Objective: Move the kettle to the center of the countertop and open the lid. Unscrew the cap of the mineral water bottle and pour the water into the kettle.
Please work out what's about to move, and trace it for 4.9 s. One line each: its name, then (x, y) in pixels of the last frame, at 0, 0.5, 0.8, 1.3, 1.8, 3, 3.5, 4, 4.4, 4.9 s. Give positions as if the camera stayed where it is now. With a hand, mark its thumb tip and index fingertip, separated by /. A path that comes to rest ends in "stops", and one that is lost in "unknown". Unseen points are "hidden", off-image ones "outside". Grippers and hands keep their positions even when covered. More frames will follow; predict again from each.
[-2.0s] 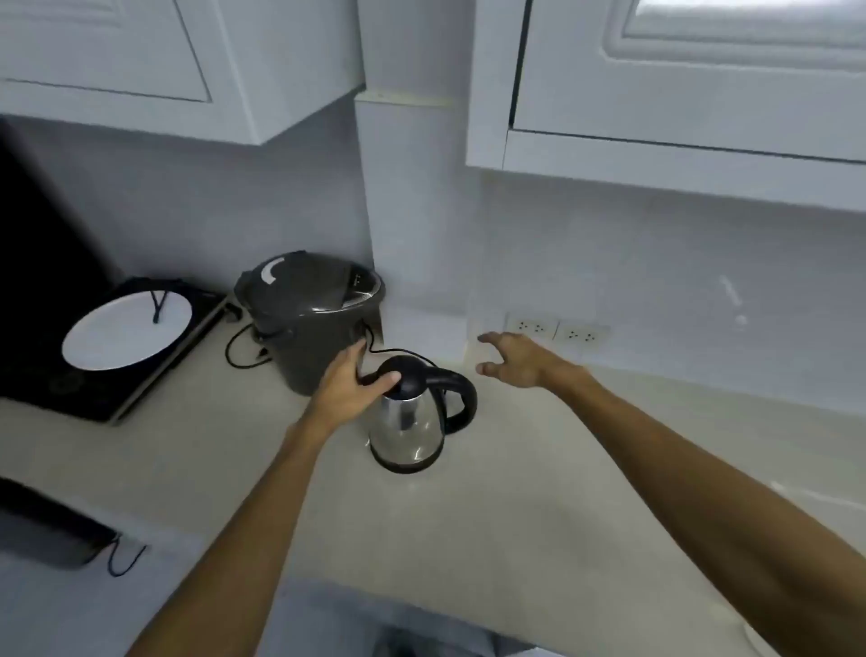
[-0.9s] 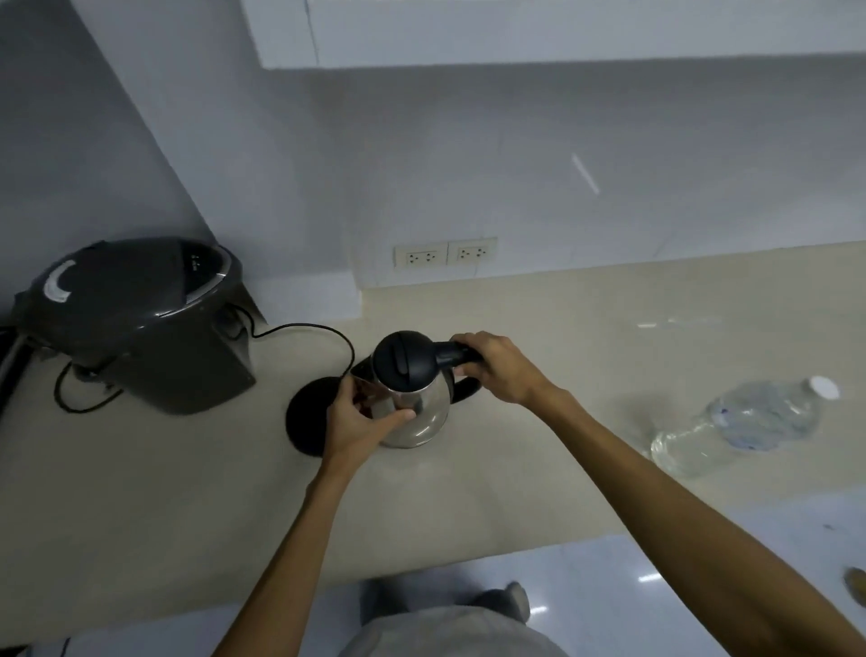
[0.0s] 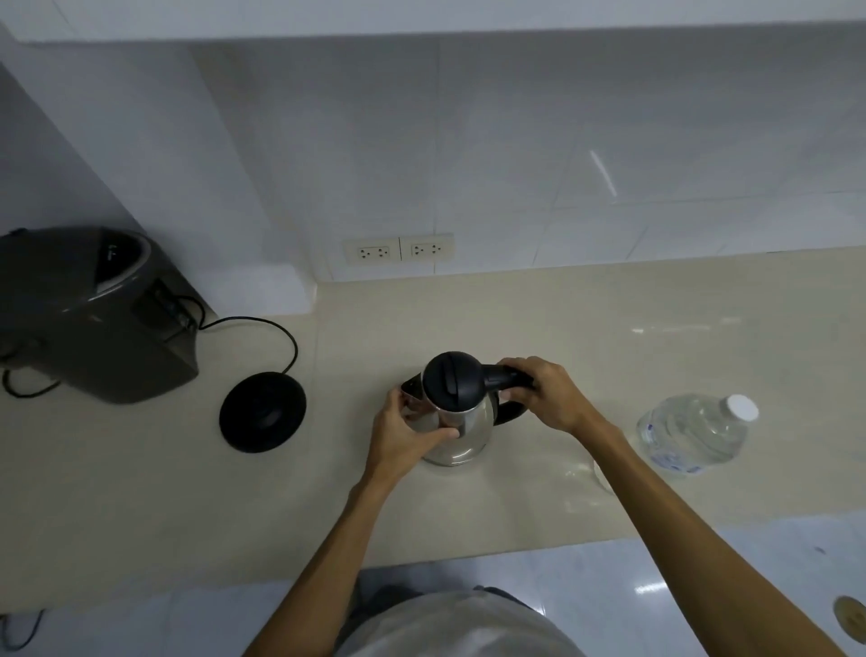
steel electric kettle with black lid and handle: (457, 412) (444, 418) (440, 420) (448, 415) (451, 415) (446, 408) stops
clear plastic water bottle: (681, 438) (681, 438) (681, 438) (681, 438) (681, 438) (676, 443) (669, 442) (668, 442) (670, 442) (651, 444)
small white bottle cap: (740, 408) (740, 408) (740, 408) (740, 408) (740, 408) hidden (739, 408) (767, 385) (667, 481) (665, 495)
left hand: (456, 439)/(421, 395) (446, 421)/(421, 350) (446, 429)/(433, 361) (445, 429)/(432, 361) (444, 431)/(425, 372) (725, 480)/(696, 389) (718, 474)/(707, 401) (719, 473)/(702, 395) (732, 478)/(687, 388) (672, 492)/(647, 415)
right hand: (509, 396)/(499, 375) (435, 377)/(448, 350) (444, 373)/(448, 355) (456, 335)/(453, 329) (524, 352)/(528, 331) (720, 396)/(779, 431) (727, 426)/(727, 384) (769, 406)/(757, 372) (671, 510)/(675, 500) (727, 464)/(746, 407)

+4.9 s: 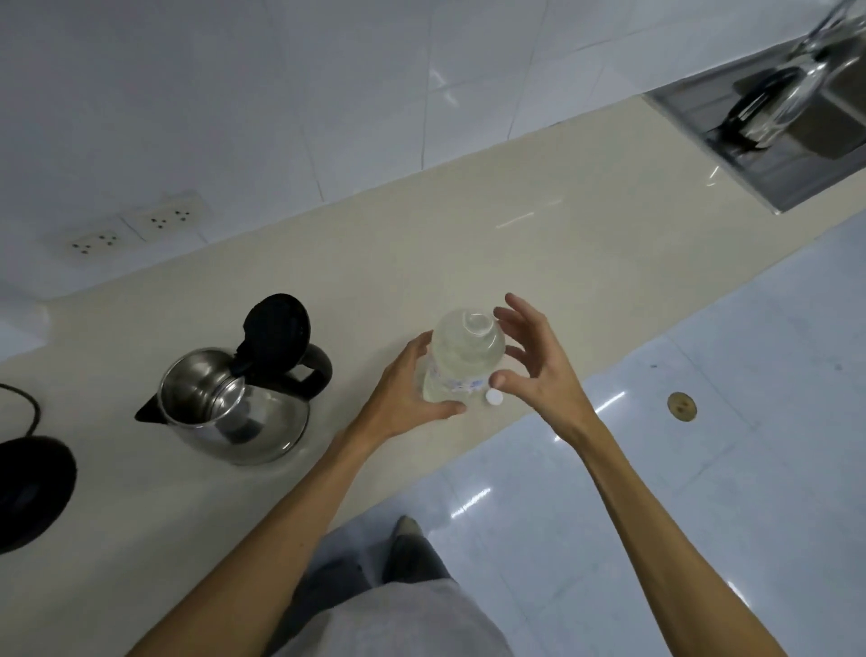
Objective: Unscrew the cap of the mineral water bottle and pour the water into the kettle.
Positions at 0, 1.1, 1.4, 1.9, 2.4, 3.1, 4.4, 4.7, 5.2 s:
clear plastic water bottle: (461, 359) (262, 524) (219, 565) (213, 593) (216, 593) (216, 597) (221, 589) (221, 589) (237, 581)
left hand: (468, 409)/(440, 337) (259, 550)/(275, 499) (201, 561)/(224, 502) (175, 577)/(175, 487) (167, 580)/(155, 478) (159, 587)/(147, 479) (156, 578)/(156, 477) (157, 579)/(155, 478) (169, 575)/(165, 474)
right hand: (484, 376)/(503, 306) (200, 505)/(262, 425) (142, 504)/(219, 439) (143, 472)/(217, 454) (156, 460)/(213, 453) (140, 461)/(215, 445) (149, 447)/(216, 440) (149, 450)/(213, 441) (162, 444)/(232, 432)

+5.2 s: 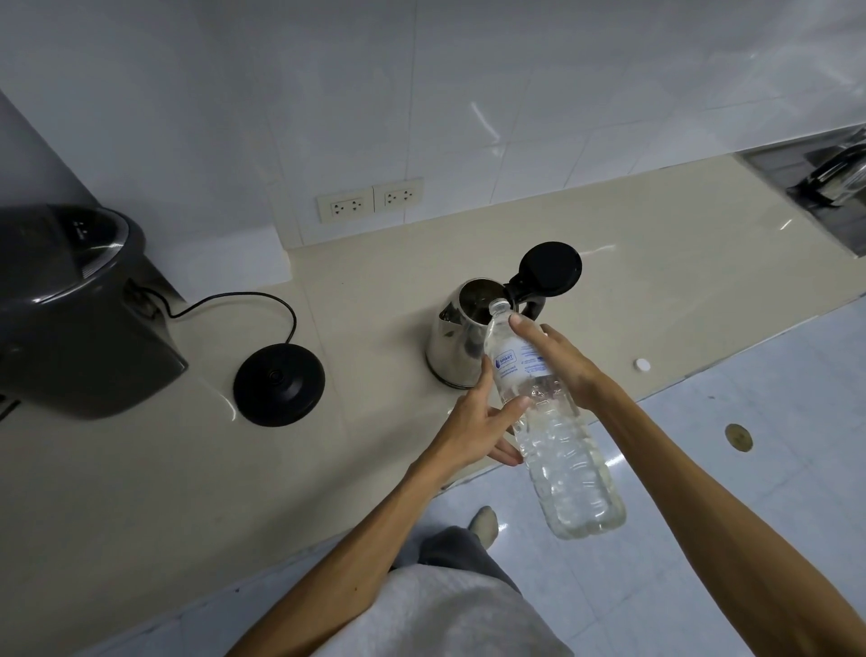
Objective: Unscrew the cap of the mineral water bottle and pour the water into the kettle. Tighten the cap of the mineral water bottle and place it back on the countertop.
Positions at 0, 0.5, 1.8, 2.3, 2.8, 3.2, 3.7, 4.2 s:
clear plastic water bottle: (552, 423) (557, 422) (662, 312) (672, 305) (673, 308) (648, 323) (655, 317) (662, 312)
small white bottle cap: (643, 364) (643, 364) (643, 364) (643, 364) (643, 364) (643, 364) (644, 353) (743, 254)
left hand: (531, 399)/(494, 347) (536, 399)/(490, 350) (630, 356)/(597, 283) (618, 343)/(613, 299) (623, 346)/(617, 306) (613, 353)/(608, 311) (634, 349)/(617, 310) (635, 343)/(630, 305)
right hand: (510, 320)/(514, 334) (511, 321)/(514, 335) (638, 290)/(655, 257) (656, 313)/(676, 268) (659, 322)/(670, 276) (659, 340)/(658, 330) (644, 357)/(641, 350) (736, 262)/(732, 248)

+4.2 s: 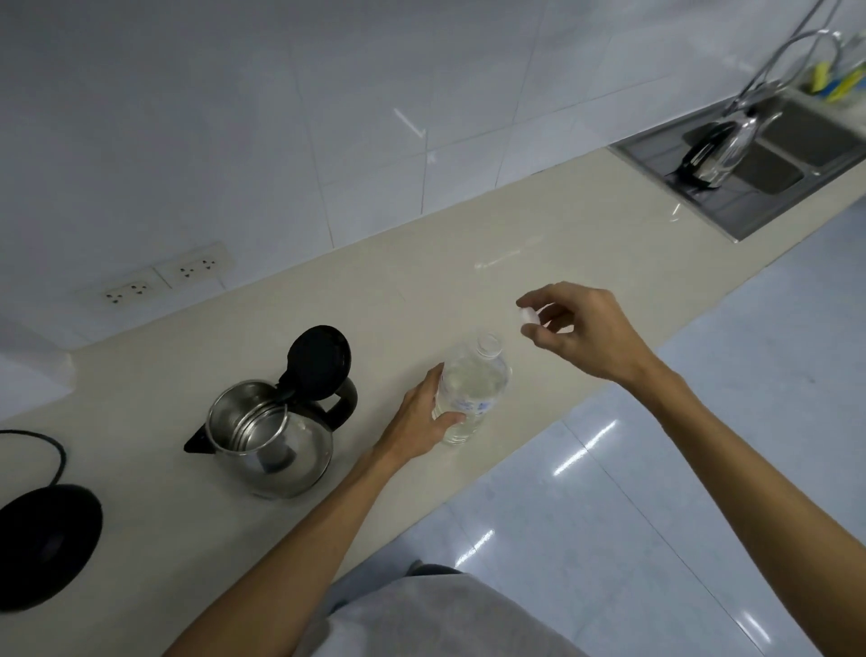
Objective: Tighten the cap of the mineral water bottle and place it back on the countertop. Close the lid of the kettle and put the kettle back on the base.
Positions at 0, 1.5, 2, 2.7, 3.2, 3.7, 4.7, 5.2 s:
steel electric kettle with black lid and handle: (272, 436) (272, 436) (272, 436) (272, 436) (272, 436) (279, 434) (288, 444) (289, 448)
small white bottle cap: (529, 317) hidden hidden hidden hidden (480, 340) stops
left hand: (463, 418)/(455, 369) (498, 382)/(485, 345) (498, 382)/(481, 335) (503, 374)/(470, 334) (390, 475)/(368, 431) (230, 505)/(190, 487) (242, 463)/(211, 437) (237, 465)/(204, 438)
right hand: (527, 326)/(521, 307) (461, 345)/(509, 334) (461, 339)/(500, 327) (461, 312)/(505, 347) (404, 342)/(449, 319) (287, 356)/(318, 318) (198, 440)/(205, 419) (202, 440)/(208, 419)

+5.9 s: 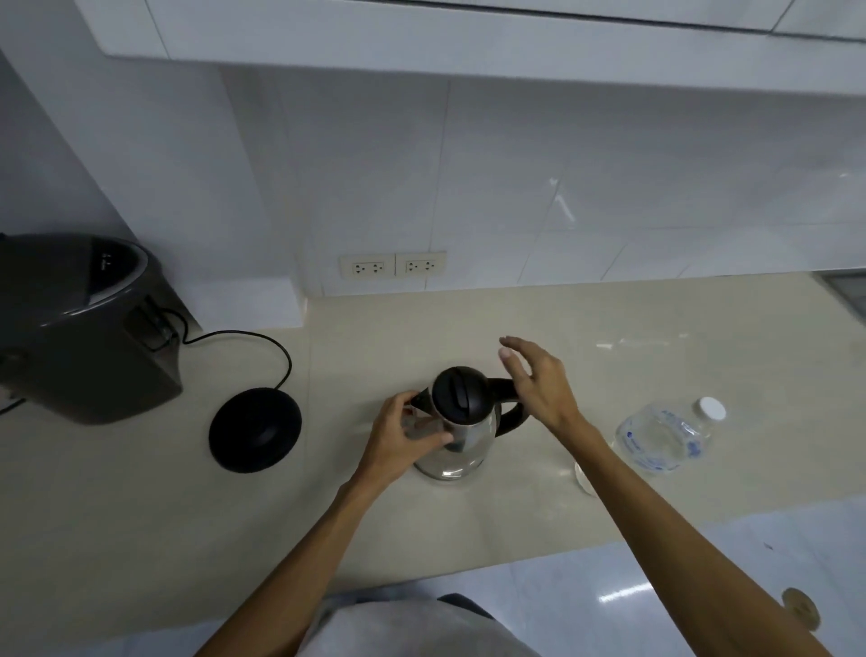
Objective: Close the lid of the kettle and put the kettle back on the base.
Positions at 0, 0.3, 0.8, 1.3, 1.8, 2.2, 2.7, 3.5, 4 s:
steel electric kettle with black lid and handle: (457, 424) (456, 424) (453, 422) (375, 413) (260, 391) (242, 403) (251, 403) stops
left hand: (451, 439)/(425, 399) (450, 443)/(427, 406) (453, 442)/(432, 418) (358, 433)/(339, 397) (217, 411)/(201, 388) (192, 425)/(173, 397) (208, 426)/(190, 396) (208, 421)/(200, 401) (207, 420)/(197, 401)
right hand: (503, 352)/(500, 344) (526, 378)/(509, 390) (525, 384)/(510, 401) (438, 366)/(427, 385) (301, 340)/(301, 362) (270, 351)/(280, 374) (278, 344)/(288, 364) (292, 368)/(290, 355) (277, 397)/(285, 364)

